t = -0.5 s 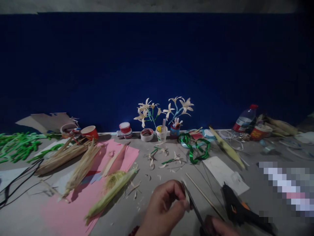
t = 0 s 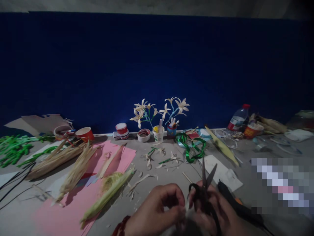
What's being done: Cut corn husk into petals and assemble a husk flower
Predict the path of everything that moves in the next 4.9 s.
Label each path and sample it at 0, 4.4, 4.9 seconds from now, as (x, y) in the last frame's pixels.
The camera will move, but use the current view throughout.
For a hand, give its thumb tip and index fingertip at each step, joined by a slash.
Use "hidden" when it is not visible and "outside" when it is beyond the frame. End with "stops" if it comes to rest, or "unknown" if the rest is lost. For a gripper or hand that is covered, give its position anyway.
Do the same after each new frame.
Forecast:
black-handled scissors: (206, 191) hidden (189, 188)
small pale husk petal: (188, 205) (175, 196) (181, 205)
left hand: (187, 213)/(182, 211) (182, 198)/(172, 201) (180, 218)/(180, 222)

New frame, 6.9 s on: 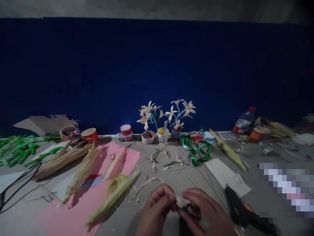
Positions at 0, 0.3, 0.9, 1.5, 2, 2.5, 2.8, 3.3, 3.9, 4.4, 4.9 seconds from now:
small pale husk petal: (179, 202) (180, 203) (182, 205) (189, 207) (193, 204) (194, 203) (204, 203) (200, 203) (194, 207) (192, 206) (193, 204)
left hand: (175, 195)/(172, 202) (174, 201)/(173, 195) (172, 203)/(177, 209) (180, 204)/(186, 211) (189, 205)/(193, 215) (190, 205)/(192, 214) (177, 197)/(181, 207) (176, 199)/(184, 198) (187, 208)/(193, 215) (185, 207)/(191, 216) (182, 205)/(188, 214)
right hand: (188, 209)/(184, 197) (191, 203)/(187, 204) (191, 206)/(191, 216) (193, 205)/(197, 219) (195, 205)/(199, 218) (198, 203)/(200, 215) (203, 204)/(204, 215) (203, 205)/(206, 217) (200, 206)/(196, 213) (201, 206)/(196, 209) (199, 205)/(195, 208)

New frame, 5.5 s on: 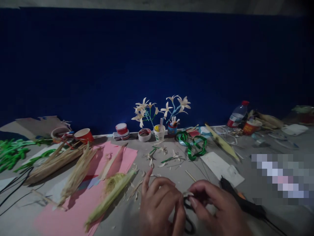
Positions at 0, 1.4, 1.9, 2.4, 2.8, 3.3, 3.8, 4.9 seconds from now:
small pale husk petal: (188, 195) (183, 203) (188, 203) (189, 214) (193, 213) (189, 212) (193, 219) (191, 218)
left hand: (176, 197)/(183, 203) (176, 199)/(177, 216) (187, 202)/(182, 210) (190, 213)/(184, 219) (189, 213)/(187, 217) (183, 214)/(181, 222) (182, 212)/(183, 218) (193, 221)/(185, 225)
right hand: (195, 195)/(192, 199) (189, 203)/(189, 211) (189, 197)/(192, 208) (190, 212)/(195, 216) (192, 212)/(196, 215) (191, 208)/(193, 211) (195, 209)/(197, 214) (194, 220)/(196, 217)

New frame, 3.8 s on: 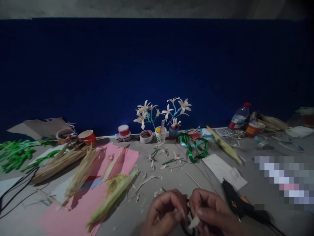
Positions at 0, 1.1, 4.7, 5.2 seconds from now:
small pale husk petal: (194, 222) (193, 221) (158, 211) (158, 211)
green ear of corn with silk: (112, 199) (112, 199) hidden (116, 189)
left hand: (182, 213)/(184, 219) (193, 222)/(185, 226) unknown
right hand: (195, 211)/(198, 216) (194, 221)/(196, 219) unknown

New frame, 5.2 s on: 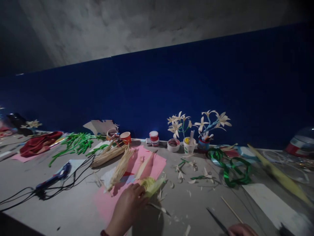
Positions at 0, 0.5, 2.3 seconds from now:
green ear of corn with silk: (149, 190) (147, 183) (148, 209)
left hand: (144, 194)/(144, 198) (144, 185)/(143, 188) (147, 191)/(143, 201)

